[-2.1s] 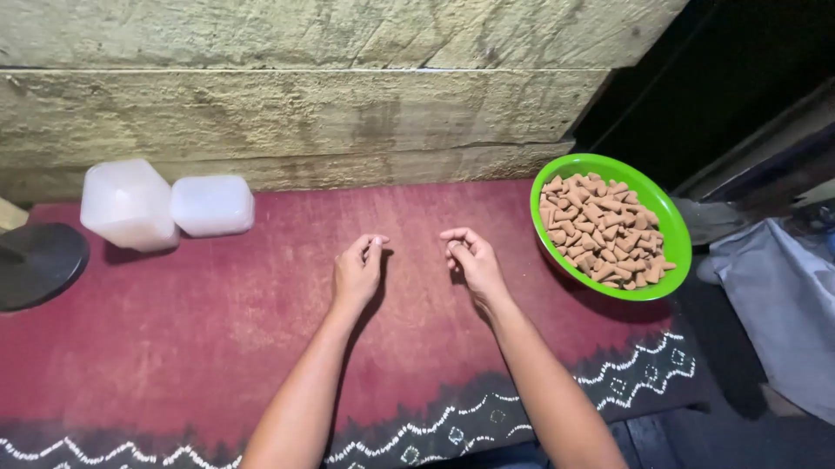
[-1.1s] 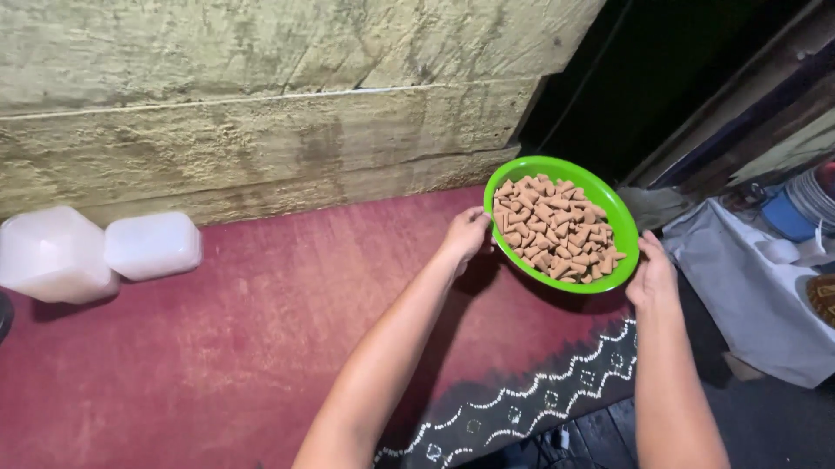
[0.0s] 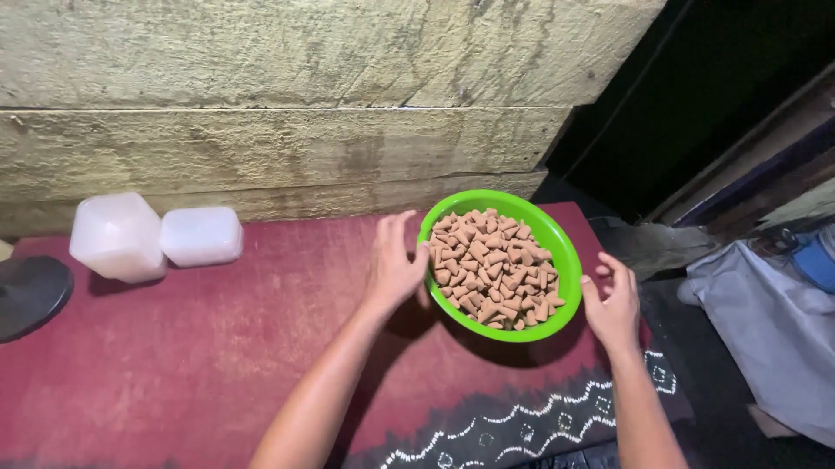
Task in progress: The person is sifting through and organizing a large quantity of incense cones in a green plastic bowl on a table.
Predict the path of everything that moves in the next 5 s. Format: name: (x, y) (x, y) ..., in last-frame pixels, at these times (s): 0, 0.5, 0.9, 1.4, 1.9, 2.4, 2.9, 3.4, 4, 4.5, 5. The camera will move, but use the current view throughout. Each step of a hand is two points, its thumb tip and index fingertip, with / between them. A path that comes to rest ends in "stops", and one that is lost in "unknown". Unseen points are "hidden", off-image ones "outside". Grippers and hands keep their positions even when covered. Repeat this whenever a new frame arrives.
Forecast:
left hand: (423, 248)/(415, 212) (505, 254)/(502, 221) (454, 216)/(464, 205) (469, 225)/(483, 200) (471, 223)/(473, 203) (461, 210)/(487, 199) (496, 251)/(497, 227) (503, 241)/(517, 235) (483, 252)/(474, 221) (494, 237)/(489, 212) (473, 262)/(471, 247)
right hand: (584, 282)/(601, 255) (504, 259)/(501, 216) (503, 252)/(503, 215) (480, 320)/(481, 259) (482, 245)/(478, 227) (461, 306)/(472, 245) (499, 262)/(523, 214) (553, 258)/(559, 230) (491, 259)/(483, 226) (485, 274)/(486, 229) (471, 312)/(480, 275)

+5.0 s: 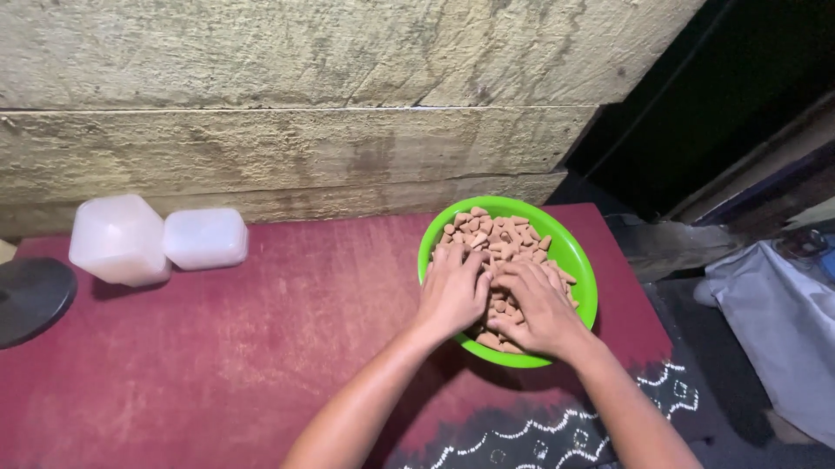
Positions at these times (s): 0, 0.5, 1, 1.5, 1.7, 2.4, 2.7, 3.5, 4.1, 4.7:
green plastic bowl: (508, 281) (508, 281) (508, 281) (508, 281) (508, 281) (461, 290) (377, 318) (365, 320) stops
pile of brown incense cones: (502, 278) (510, 282) (506, 280) (506, 278) (504, 276) (457, 286) (373, 315) (357, 324) stops
left hand: (488, 275)/(487, 259) (497, 275)/(485, 239) (545, 281)/(541, 261) (484, 279)/(491, 251) (488, 276)/(490, 243) (376, 264)/(377, 237) (271, 307)/(266, 277) (358, 390)/(350, 331) (345, 277)/(345, 258) (328, 270)/(341, 261)
right hand: (485, 327)/(496, 289) (565, 239)/(560, 226) (576, 260)/(564, 251) (480, 304)/(479, 270) (488, 262)/(486, 232) (540, 272)/(537, 254) (454, 291)/(456, 263) (380, 409)/(367, 359) (370, 281)/(361, 253) (366, 378)/(351, 298)

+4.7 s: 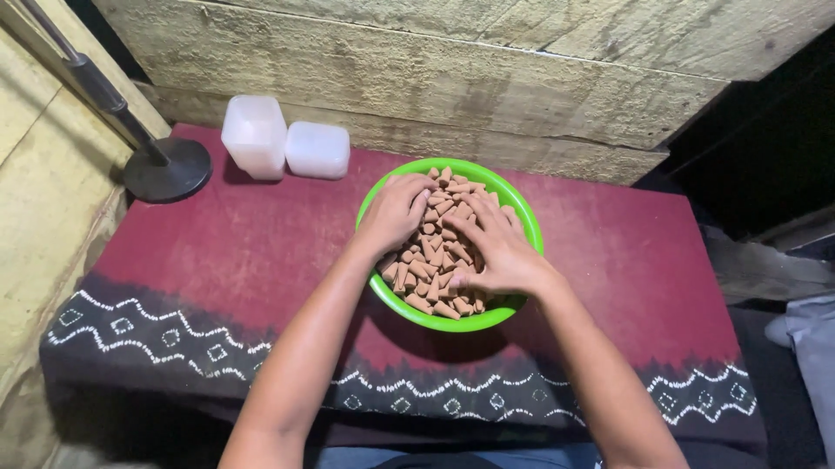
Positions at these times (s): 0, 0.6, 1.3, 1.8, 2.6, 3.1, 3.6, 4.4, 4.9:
left hand: (426, 193)/(437, 189) (377, 197)/(382, 166) (398, 215)/(407, 198) (446, 279)/(440, 215) (439, 244)/(436, 231) (404, 215)/(410, 213) (419, 223)/(424, 206) (436, 206)/(430, 179) (405, 184)/(411, 166)
right hand: (446, 290)/(444, 220) (457, 275)/(452, 265) (427, 261)/(422, 235) (437, 256)/(436, 222) (444, 284)/(445, 230) (478, 228)/(479, 199) (496, 230)/(477, 211) (523, 223)/(513, 185) (490, 203)/(479, 180)

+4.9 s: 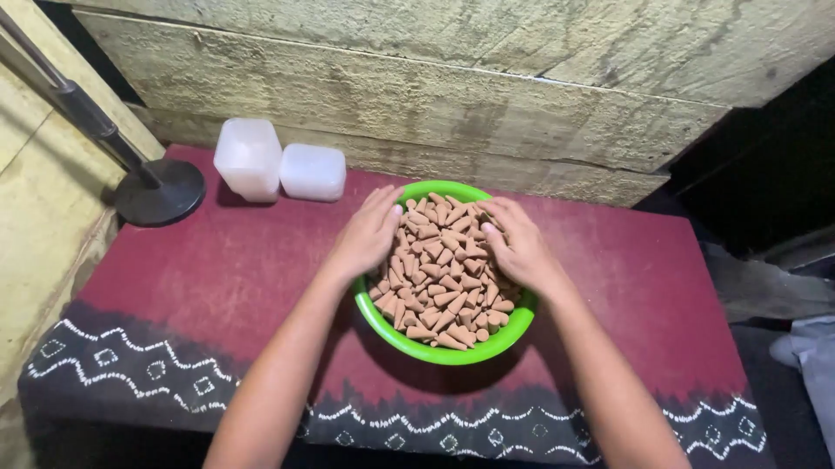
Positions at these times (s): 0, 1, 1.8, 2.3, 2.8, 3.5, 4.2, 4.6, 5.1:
left hand: (399, 210)/(406, 192) (412, 208)/(417, 191) (408, 209)/(422, 196) (415, 222)/(423, 208) (420, 233)/(420, 213) (478, 299)/(467, 273) (441, 286)/(437, 243) stops
right hand: (488, 229)/(477, 206) (395, 285)/(398, 260) (432, 302)/(433, 251) (416, 280)/(412, 248) (501, 220)/(496, 218) (504, 218)/(500, 211) (449, 292)/(449, 249) (450, 282)/(448, 247) (450, 281)/(447, 245)

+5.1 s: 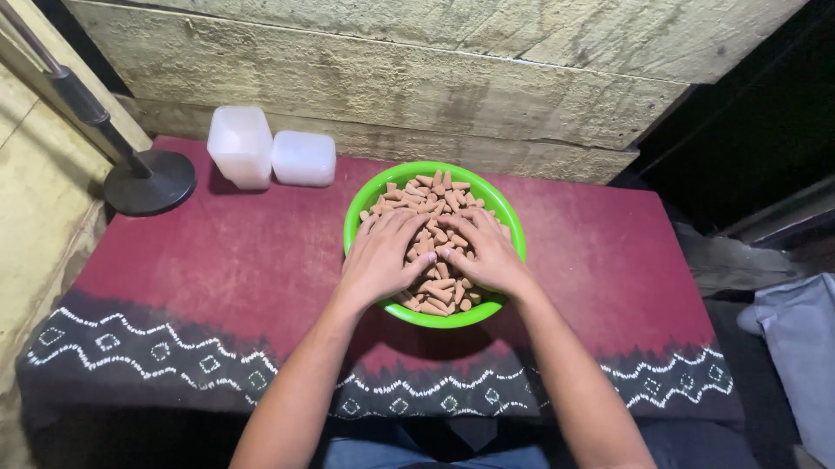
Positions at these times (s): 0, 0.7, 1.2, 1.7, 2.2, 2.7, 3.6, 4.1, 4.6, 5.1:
left hand: (432, 259)/(428, 217) (431, 260)/(429, 217) (430, 259)/(428, 218) (433, 256)/(430, 216) (418, 265)/(429, 226) (375, 205)/(380, 182) (429, 264)/(421, 220) stops
right hand: (443, 253)/(438, 220) (441, 258)/(437, 219) (436, 265)/(433, 219) (442, 255)/(440, 221) (447, 260)/(458, 244) (401, 308)/(388, 269) (433, 279)/(434, 223) (433, 268)/(433, 224) stops

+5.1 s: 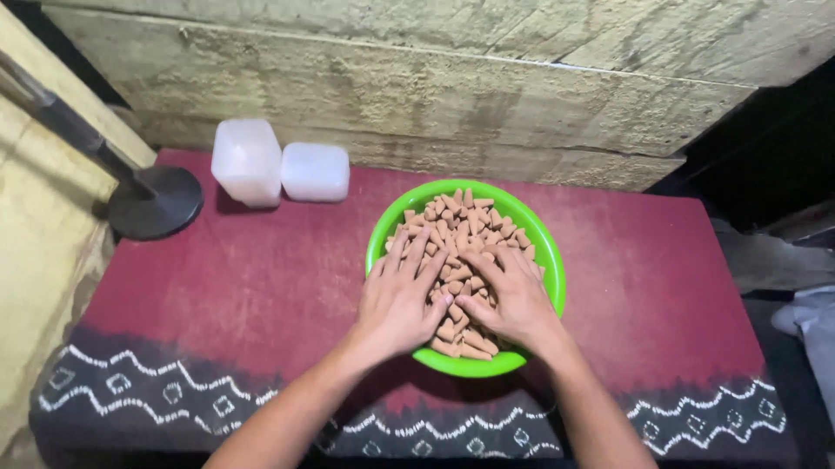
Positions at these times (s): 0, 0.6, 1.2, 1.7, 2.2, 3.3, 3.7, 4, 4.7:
left hand: (448, 300)/(445, 252) (450, 301)/(445, 257) (418, 264)/(427, 231) (434, 338)/(438, 272) (445, 252)/(448, 219) (447, 323)/(450, 262) (440, 280)/(439, 241) (428, 267)/(429, 236) (453, 312)/(459, 248)
right hand: (458, 301)/(462, 254) (467, 306)/(467, 260) (482, 256)/(473, 223) (475, 356)/(467, 279) (461, 258)/(454, 220) (554, 215)/(544, 206) (509, 213)/(509, 201) (526, 210)/(517, 179) (456, 296)/(461, 256)

